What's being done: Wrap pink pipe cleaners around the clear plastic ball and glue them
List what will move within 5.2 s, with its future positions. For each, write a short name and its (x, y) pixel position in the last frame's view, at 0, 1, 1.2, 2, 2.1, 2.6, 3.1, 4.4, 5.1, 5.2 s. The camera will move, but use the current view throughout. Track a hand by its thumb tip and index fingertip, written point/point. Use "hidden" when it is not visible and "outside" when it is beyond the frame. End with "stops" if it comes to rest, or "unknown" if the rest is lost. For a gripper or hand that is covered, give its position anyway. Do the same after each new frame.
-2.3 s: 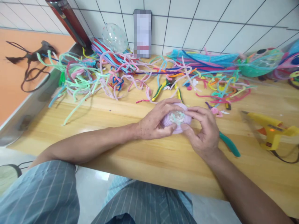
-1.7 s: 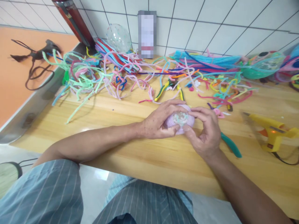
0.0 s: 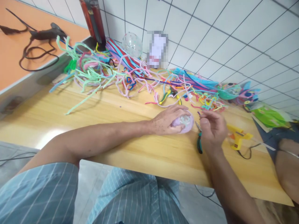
left hand: (183, 127)/(190, 116) (182, 128)/(191, 115) (182, 128)/(191, 115) (182, 129)/(192, 113) (181, 128)/(193, 113) (184, 130)/(187, 110) (183, 128)/(187, 115) (181, 120)/(186, 117) stops

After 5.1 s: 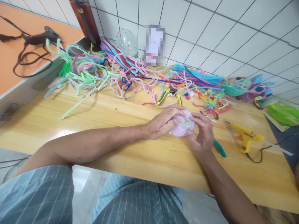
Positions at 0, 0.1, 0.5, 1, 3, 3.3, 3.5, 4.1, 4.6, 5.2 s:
left hand: (179, 123)/(185, 118) (178, 121)/(185, 118) (178, 121)/(185, 118) (181, 129)/(186, 118) (179, 127)/(186, 118) (179, 128)/(186, 117) (179, 127)/(186, 118) (180, 126)/(186, 117) (179, 120)/(184, 117) (179, 121)/(186, 117)

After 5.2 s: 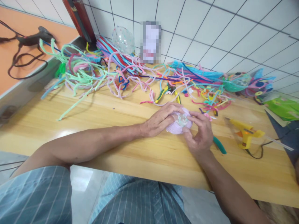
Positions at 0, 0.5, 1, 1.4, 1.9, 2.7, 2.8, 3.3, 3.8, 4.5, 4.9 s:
left hand: (177, 119)/(185, 115) (176, 118)/(183, 115) (177, 118)/(184, 114) (177, 118)/(183, 114) (178, 117)/(182, 114) (180, 114)/(178, 115) (181, 115)/(177, 115) (183, 116)/(179, 110) stops

